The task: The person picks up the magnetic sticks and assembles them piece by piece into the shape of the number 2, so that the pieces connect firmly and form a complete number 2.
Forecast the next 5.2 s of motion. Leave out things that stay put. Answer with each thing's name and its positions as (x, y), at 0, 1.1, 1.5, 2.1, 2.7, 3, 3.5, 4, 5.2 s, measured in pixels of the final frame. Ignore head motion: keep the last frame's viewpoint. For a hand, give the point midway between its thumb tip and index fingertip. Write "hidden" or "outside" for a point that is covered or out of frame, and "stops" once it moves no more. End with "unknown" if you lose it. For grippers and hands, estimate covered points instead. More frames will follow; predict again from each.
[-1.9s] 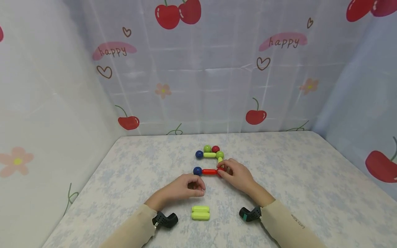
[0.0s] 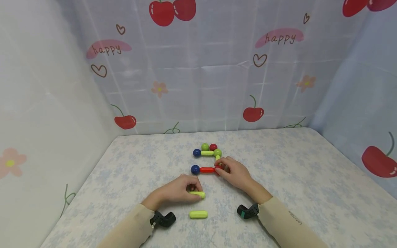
lime green magnetic stick: (197, 195) (188, 176) (188, 175) (192, 178) (196, 180) stops
left hand: (204, 197) (191, 177) (193, 175) (194, 175) (200, 176) (199, 176) (199, 175) (199, 173) (199, 172)

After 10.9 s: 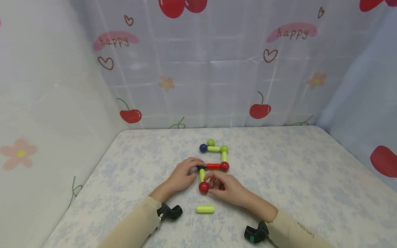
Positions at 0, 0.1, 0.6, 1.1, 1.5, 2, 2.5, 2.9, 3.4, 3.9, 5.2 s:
lime green magnetic stick: (205, 209) (205, 209) (205, 209) (210, 195) (218, 187) stops
right hand: (208, 186) (209, 187) (209, 207) (215, 196) (222, 187) (221, 188) (221, 188) (221, 187) (221, 185) (224, 175) (212, 142)

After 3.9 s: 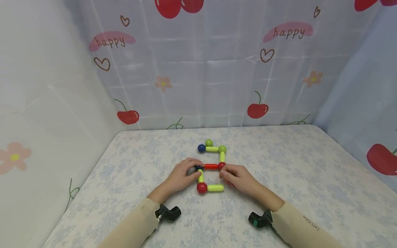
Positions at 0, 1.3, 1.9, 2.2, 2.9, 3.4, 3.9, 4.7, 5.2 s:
lime green magnetic ball: (209, 143) (209, 143) (201, 142) (194, 141) (187, 141) (189, 137) (213, 159) (228, 180) (229, 183)
left hand: (205, 170) (205, 169) (205, 170) (205, 169) (203, 169) (204, 168) (204, 169) (212, 188) (211, 186)
right hand: (222, 175) (210, 142) (208, 140) (202, 140) (185, 142) (187, 138) (211, 160) (228, 179) (229, 183)

